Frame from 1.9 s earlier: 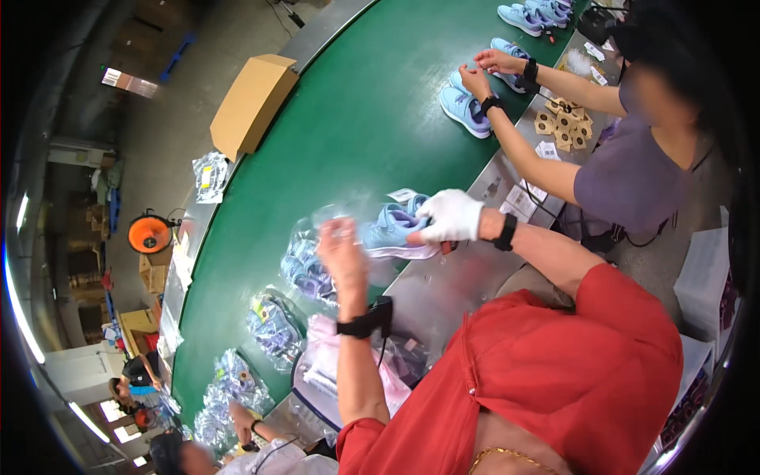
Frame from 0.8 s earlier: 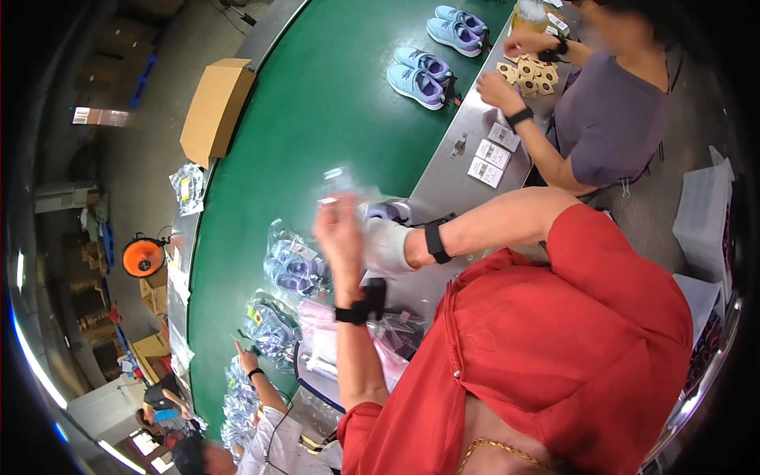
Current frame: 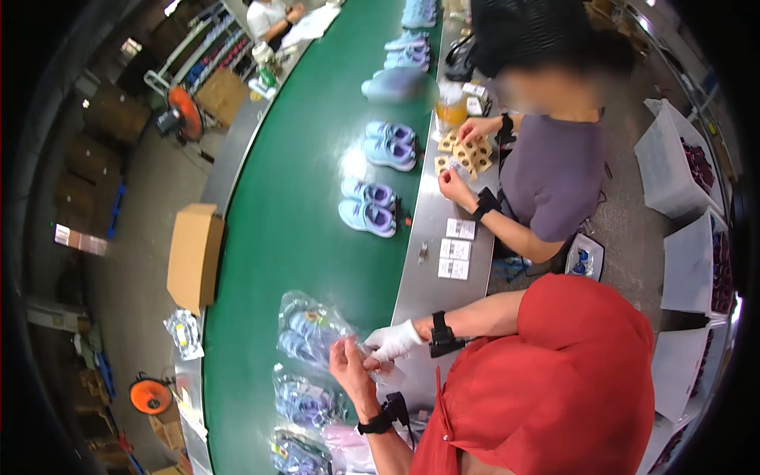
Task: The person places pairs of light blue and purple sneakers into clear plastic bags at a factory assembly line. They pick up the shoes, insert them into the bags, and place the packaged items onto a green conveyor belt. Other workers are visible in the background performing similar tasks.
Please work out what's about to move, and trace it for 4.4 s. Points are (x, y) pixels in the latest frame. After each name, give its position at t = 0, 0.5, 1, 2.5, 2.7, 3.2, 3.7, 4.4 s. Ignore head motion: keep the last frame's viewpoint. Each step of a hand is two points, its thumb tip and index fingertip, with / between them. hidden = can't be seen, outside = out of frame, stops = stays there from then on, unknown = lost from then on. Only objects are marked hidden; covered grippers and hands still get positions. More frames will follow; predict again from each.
pair of light blue sneakers: (368, 208) (368, 208) (368, 208) (350, 235) (336, 260) (398, 351) (379, 332) (294, 340)
clear plastic bag: (368, 362) (359, 345) (383, 343) (349, 326) (352, 350) (378, 340) (386, 330) (305, 338)
left hand: (344, 344)/(345, 341) (313, 367)/(315, 361) (420, 362)/(424, 357) (313, 335)/(308, 330) (307, 350)/(303, 346) (337, 307)/(337, 303) (394, 357)/(395, 351) (363, 356)/(344, 345)
right hand: (364, 360)/(372, 363) (377, 334)/(363, 318) (345, 343)/(338, 324) (365, 263)/(368, 256) (363, 259)/(362, 267) (429, 369)/(420, 358) (388, 349)/(383, 342) (325, 352)/(329, 340)

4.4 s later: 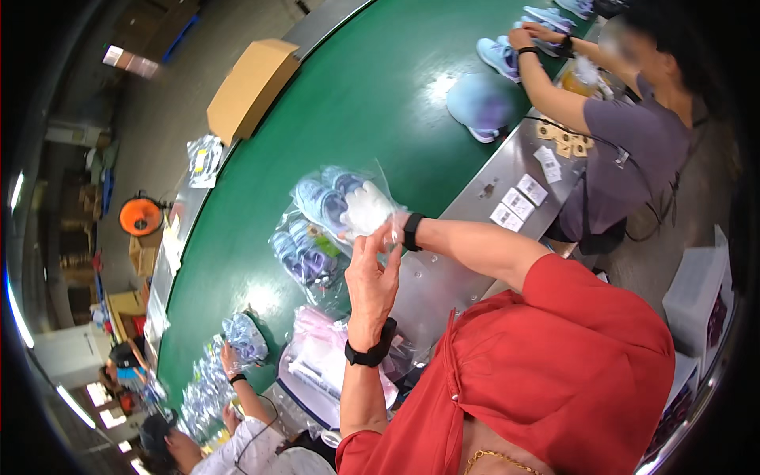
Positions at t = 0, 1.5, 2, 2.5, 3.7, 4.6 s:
pair of light blue sneakers: (331, 202) (302, 247) stops
pair of light blue sneakers: (479, 107) (479, 107) (479, 107) (479, 107) (479, 107) (442, 138)
clear plastic bag: (347, 204) (304, 251) stops
stack of clear bags with pink strips: (323, 354) (327, 355) (317, 371) (294, 367) (354, 200) (351, 157)
clear plastic bag: hidden hidden hidden hidden (408, 243) (407, 195)
left hand: (399, 252)/(387, 231) (356, 345)/(359, 344) (313, 387)/(316, 377) (276, 372)/(288, 343) (352, 211)/(346, 210) (335, 176)/(337, 183)
right hand: (351, 231)/(360, 220) (434, 313)/(437, 310) (406, 323)/(408, 317) (326, 377)/(324, 350) (415, 257)/(409, 252) (447, 174)/(452, 159)

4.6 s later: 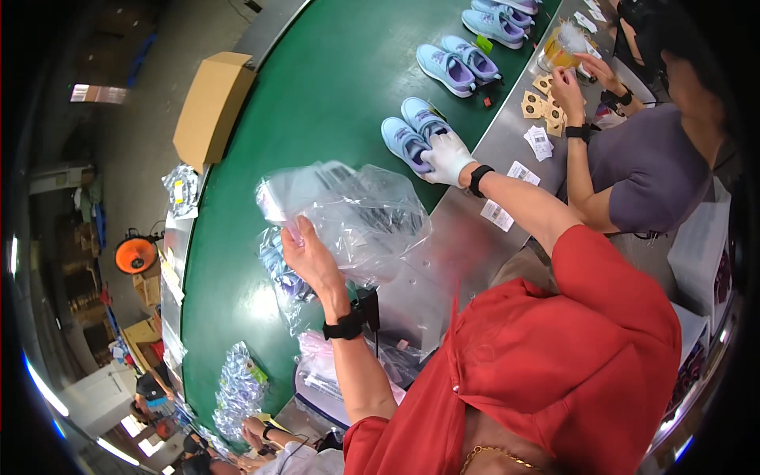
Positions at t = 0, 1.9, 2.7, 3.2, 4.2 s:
pair of light blue sneakers: (414, 134) (346, 218) (339, 296) (334, 415) (334, 415)
pair of light blue sneakers: (457, 64) (457, 64) (457, 64) (457, 64) (393, 115)
stack of clear bags with pink strips: (309, 202) (324, 240) (331, 254) (394, 238) (324, 205)
clear plastic bag: (378, 226) (355, 215) (345, 300) (334, 415) (334, 415)
clear plastic bag: hidden hidden (377, 236) (415, 237) (385, 227)
left hand: (299, 219)/(304, 222) (326, 260)/(318, 249) (309, 276)/(304, 265) (390, 298)/(390, 302) (309, 225)/(309, 222)
right hand: (424, 175)/(428, 157) (354, 272)/(354, 262) (394, 267)/(393, 253) (383, 261)/(376, 254) (449, 100)/(425, 116)

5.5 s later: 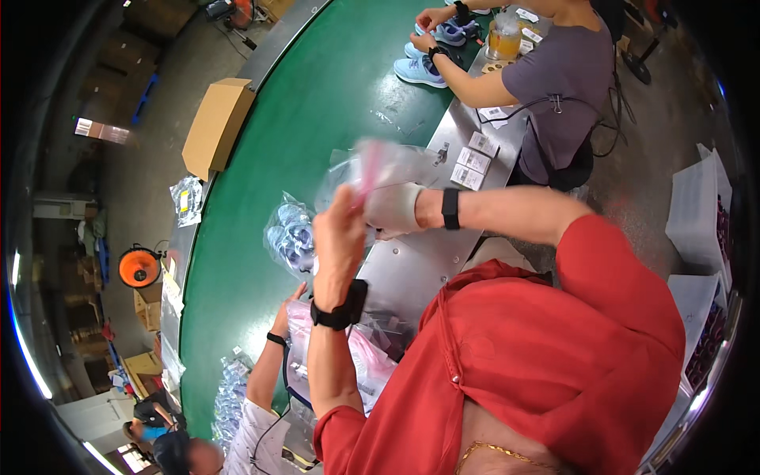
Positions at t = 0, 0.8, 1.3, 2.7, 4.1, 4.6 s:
pair of light blue sneakers: (370, 204) (320, 238) (295, 259) hidden hidden hidden
pair of light blue sneakers: (423, 67) (423, 67) (423, 67) (411, 76) (389, 240) (348, 224)
stack of clear bags with pink strips: (370, 176) (293, 202) (319, 199) (304, 148) (397, 168) (307, 182)
clear plastic bag: (386, 190) (322, 237) (295, 259) hidden hidden hidden
clear plastic bag: hidden hidden (370, 177) (352, 154) (391, 225) (352, 211)
left hand: (362, 203)/(358, 203) (298, 217)/(295, 216) (294, 213)/(295, 210) (294, 163)/(294, 166) (385, 185)/(382, 186) (324, 211)/(321, 212)
right hand: (381, 235)/(380, 224) (335, 261)/(334, 256) (375, 194)/(382, 190) (419, 112)/(422, 95) (397, 261)/(390, 251) (357, 253)/(352, 242)

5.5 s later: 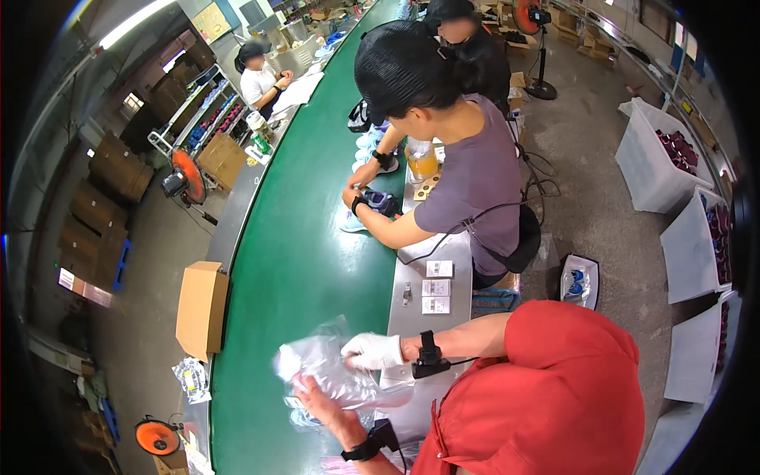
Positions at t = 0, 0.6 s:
stack of clear bags with pink strips: (318, 368) (366, 370)
left hand: (304, 380)/(299, 371) (393, 377)/(396, 386)

